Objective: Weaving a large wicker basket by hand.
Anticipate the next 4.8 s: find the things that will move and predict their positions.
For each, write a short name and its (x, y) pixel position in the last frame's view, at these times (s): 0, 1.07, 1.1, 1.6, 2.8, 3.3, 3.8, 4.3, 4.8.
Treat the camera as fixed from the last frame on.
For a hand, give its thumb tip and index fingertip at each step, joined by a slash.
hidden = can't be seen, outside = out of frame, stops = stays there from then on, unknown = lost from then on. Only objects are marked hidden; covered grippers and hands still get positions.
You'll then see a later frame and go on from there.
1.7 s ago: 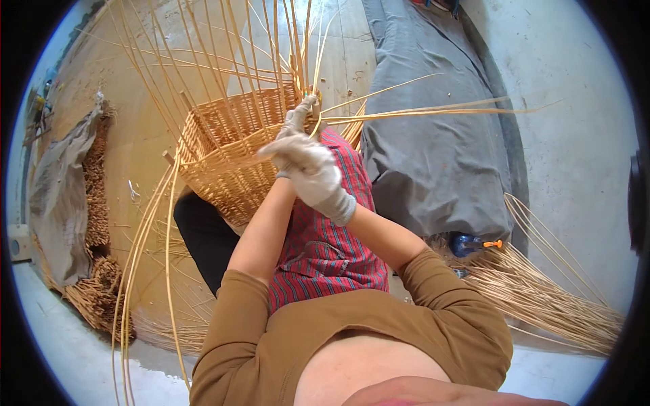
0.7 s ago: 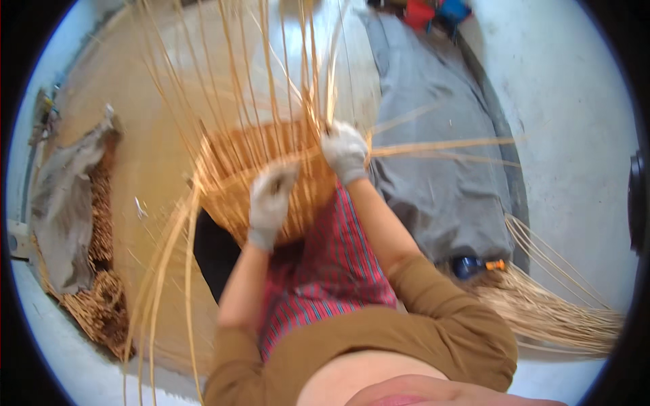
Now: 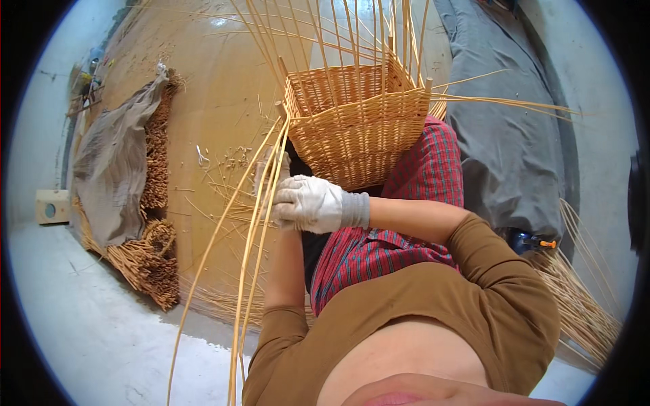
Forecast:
woven wicker basket: (355, 124) (351, 121) (348, 123) (349, 128) (369, 121) (347, 124) (349, 125) (352, 126) (354, 131)
long willow weaving strand: (252, 228) (475, 98) (472, 99) hidden (503, 105) (506, 105) (504, 109) hidden hidden
left hand: (271, 150)/(259, 143) (317, 125)/(298, 118) (315, 124)/(296, 119) (299, 120)/(287, 114) (346, 84)/(341, 89) (374, 91)/(365, 96) (381, 88)/(372, 95) (371, 92)/(375, 95) (316, 129)/(308, 131)
right hand: (286, 233)/(272, 216) (375, 103)/(372, 95) (373, 104)/(370, 95) (360, 75)/(362, 55) (443, 96)/(439, 93) (377, 36)/(385, 5) (434, 92)/(437, 76) (394, 102)/(399, 89) (398, 105)/(403, 87)

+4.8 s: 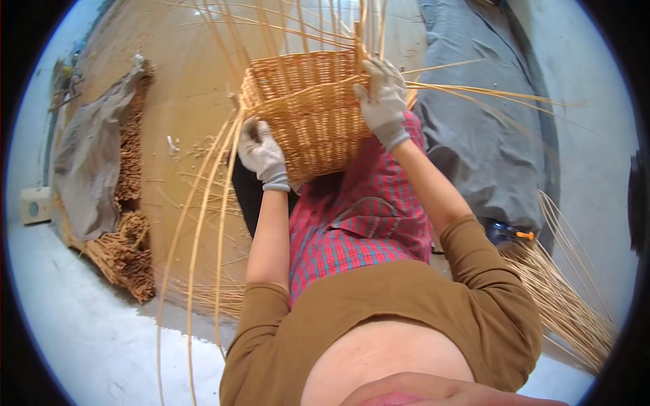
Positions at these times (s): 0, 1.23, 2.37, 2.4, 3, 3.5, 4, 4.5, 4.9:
woven wicker basket: (313, 114) (317, 112) (304, 109) (308, 107) (312, 101) (313, 97) (321, 98) (320, 107) (318, 106)
long willow weaving strand: hidden (183, 205) (183, 205) (183, 205) (197, 220) (266, 210) outside (391, 77) (434, 82)
left hand: (276, 112)/(268, 114) (281, 87)/(286, 89) (349, 89)/(354, 58) (355, 93)/(364, 63) (249, 128)/(244, 120) (264, 117)/(264, 102) (276, 104)/(271, 101) (266, 107)/(257, 100) (256, 120)/(249, 112)
right hand: (360, 87)/(365, 68) (323, 44)/(321, 23) (401, 72)/(411, 58) (402, 61)/(412, 45) (300, 144)/(290, 135) (294, 160)/(293, 155) (283, 54)/(274, 32) (281, 111)/(278, 101) (277, 104)/(273, 91)

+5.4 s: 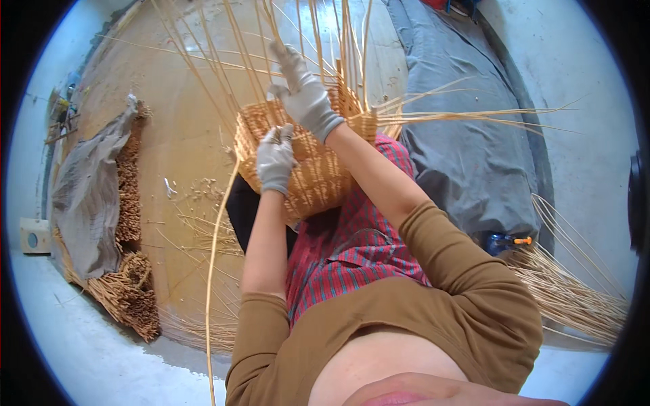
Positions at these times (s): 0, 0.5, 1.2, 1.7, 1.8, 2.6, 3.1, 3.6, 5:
woven wicker basket: (303, 152) (307, 146) (293, 150) (307, 142) (301, 144) (301, 153) (303, 153) (292, 153) (312, 140)
long willow weaving strand: (427, 115) (452, 114) (435, 124) hidden hidden hidden hidden hidden hidden
long willow weaving strand: (210, 274) (210, 274) (210, 274) (192, 272) (179, 246) (291, 162) (366, 117) (409, 120) hidden
left hand: (287, 128)/(288, 136) (328, 113)/(327, 116) (345, 135)/(351, 117) (233, 166)/(236, 153) (242, 173)/(241, 163) (248, 155)/(240, 157) (272, 146)/(271, 137) (309, 160)/(318, 131) (382, 67)/(385, 49)
right hand: (294, 88)/(292, 64) (337, 74)/(336, 50) (388, 110)/(385, 104) (227, 230)/(209, 216) (227, 230)/(231, 217) (227, 132)/(222, 136) (307, 129)/(307, 113) (327, 106)/(324, 80) (352, 104)/(365, 95)

